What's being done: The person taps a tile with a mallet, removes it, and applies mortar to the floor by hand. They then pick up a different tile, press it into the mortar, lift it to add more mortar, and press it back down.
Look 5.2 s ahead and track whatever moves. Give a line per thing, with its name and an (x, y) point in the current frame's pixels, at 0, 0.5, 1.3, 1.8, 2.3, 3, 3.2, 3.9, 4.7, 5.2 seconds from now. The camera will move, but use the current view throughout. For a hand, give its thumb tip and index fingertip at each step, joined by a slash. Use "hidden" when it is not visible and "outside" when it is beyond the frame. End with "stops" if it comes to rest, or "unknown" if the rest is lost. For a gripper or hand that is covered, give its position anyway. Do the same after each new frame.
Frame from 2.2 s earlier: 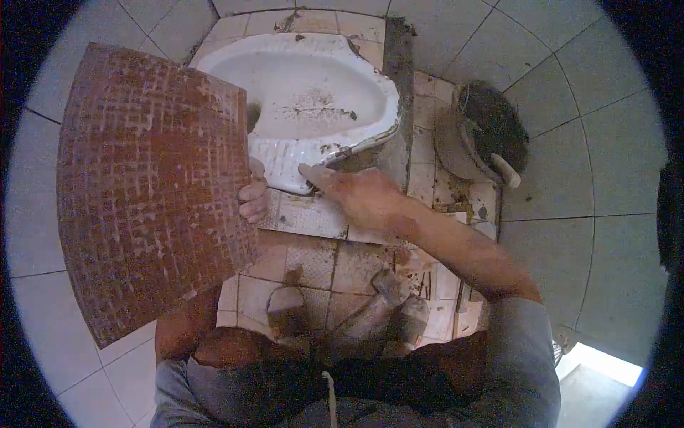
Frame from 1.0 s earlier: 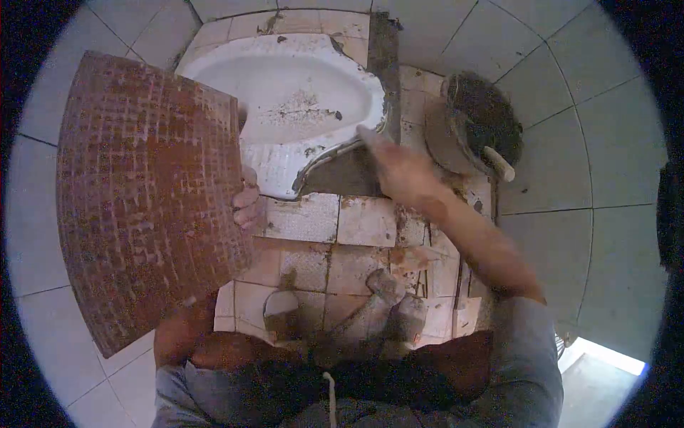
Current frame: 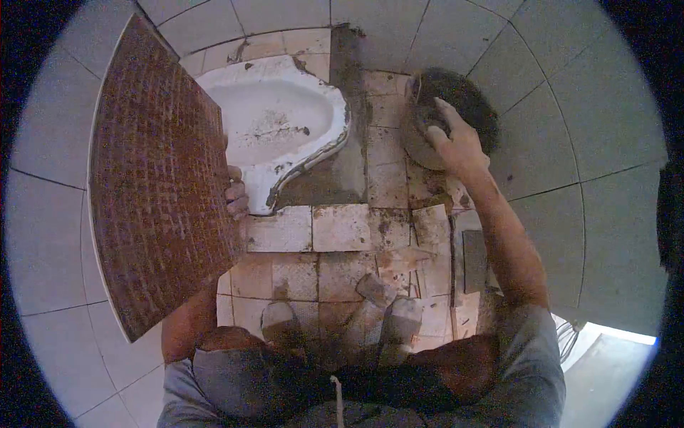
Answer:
square ceramic tile with reddish-brown back: (167, 184) (139, 208) (135, 210) (127, 227) (127, 231) (126, 237) (126, 238) (125, 242) stops
left hand: (213, 168)/(236, 172) (186, 190)/(220, 186) (182, 188)/(215, 188) (166, 202)/(199, 198) (166, 206)/(198, 201) (165, 216)/(196, 209) (165, 217)/(194, 210) (167, 213)/(196, 206) (168, 221)/(192, 217) (166, 225)/(185, 221)
right hand: (433, 131)/(436, 102) (436, 129)/(428, 123) (404, 90)/(396, 72) (354, 111)/(343, 91) (356, 137)/(341, 112) (350, 144)/(335, 118) (344, 154)/(324, 126) (321, 167)/(299, 140) (293, 204)/(263, 175) (287, 233)/(253, 203)

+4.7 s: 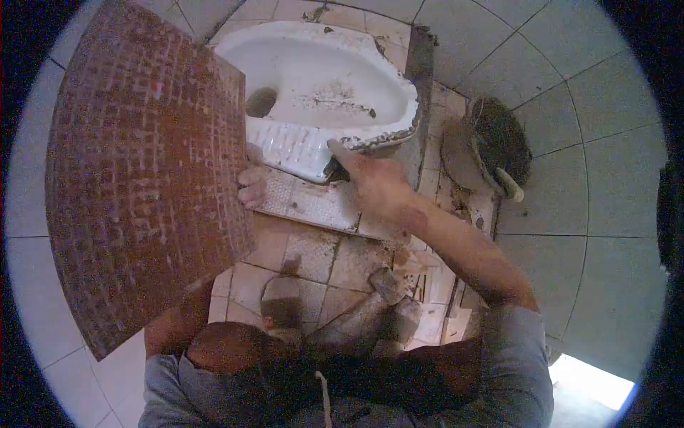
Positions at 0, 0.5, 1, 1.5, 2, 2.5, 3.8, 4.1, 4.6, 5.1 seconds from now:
square ceramic tile with reddish-brown back: (155, 167) (157, 170) (169, 151) (184, 138) (219, 114) (347, 106) (455, 74) (459, 122) (389, 137) (398, 102)
left hand: (219, 157)/(257, 160) (214, 160)/(243, 162) (221, 136)/(251, 139) (245, 132)/(274, 135) (245, 123)/(278, 124) (252, 80)/(278, 99) (261, 10)/outside (345, 27)/(408, 31) (329, 98)/(329, 98) (342, 65)/(342, 76)
right hand: (359, 181)/(336, 142) (343, 208)/(316, 167) (433, 172)/(431, 131) (480, 188)/(505, 165) (454, 220)/(467, 190) (472, 190)/(463, 197) (532, 171)/(494, 172) (528, 128)/(504, 125) (445, 144)/(445, 145) (454, 102)/(452, 109)

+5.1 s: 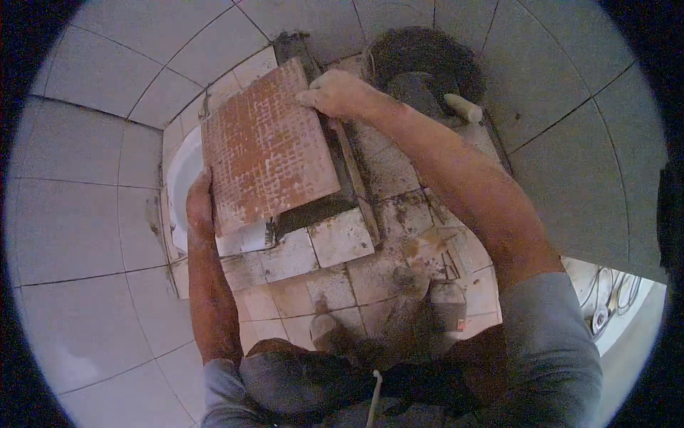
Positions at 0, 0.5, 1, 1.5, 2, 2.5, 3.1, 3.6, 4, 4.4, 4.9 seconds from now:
square ceramic tile with reddish-brown back: (267, 148) (284, 157) (287, 162) (285, 162) stops
left hand: (209, 166)/(225, 163) (226, 171)/(237, 169) (229, 173)/(241, 173) (228, 176)/(239, 177) (227, 176)/(239, 179) (228, 177)/(233, 180) (229, 180)/(233, 180) (231, 180)/(236, 183) (229, 178)/(235, 179) (230, 182)/(233, 185) (231, 181)/(232, 188)
right hand: (305, 101)/(320, 102) (322, 117)/(337, 122) (329, 128)/(341, 129) (329, 132)/(332, 130) (325, 126)/(339, 127) (322, 130)/(338, 128) (328, 126)/(336, 128) (323, 127)/(342, 130) (321, 127)/(335, 128) stops

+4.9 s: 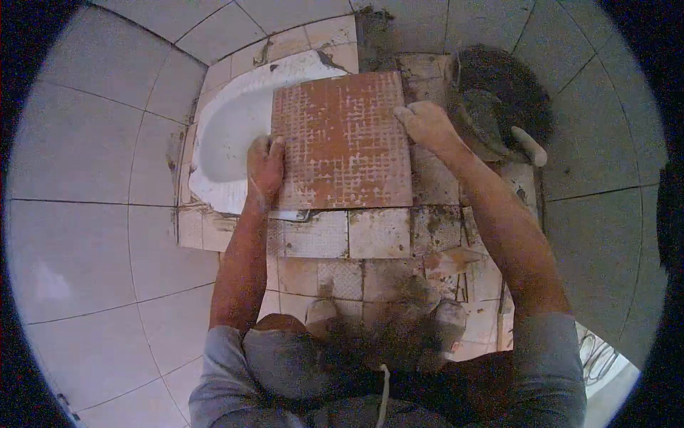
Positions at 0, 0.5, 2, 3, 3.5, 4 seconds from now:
left hand: (279, 139)/(275, 146) (281, 140)/(279, 141) (285, 138)/(272, 142) (299, 144)/(269, 138) stops
right hand: (393, 115)/(406, 120) (394, 113)/(406, 121) (391, 112)/(410, 121) (292, 146)/(284, 112) (304, 122)/(306, 90) (340, 60)/(354, 42)

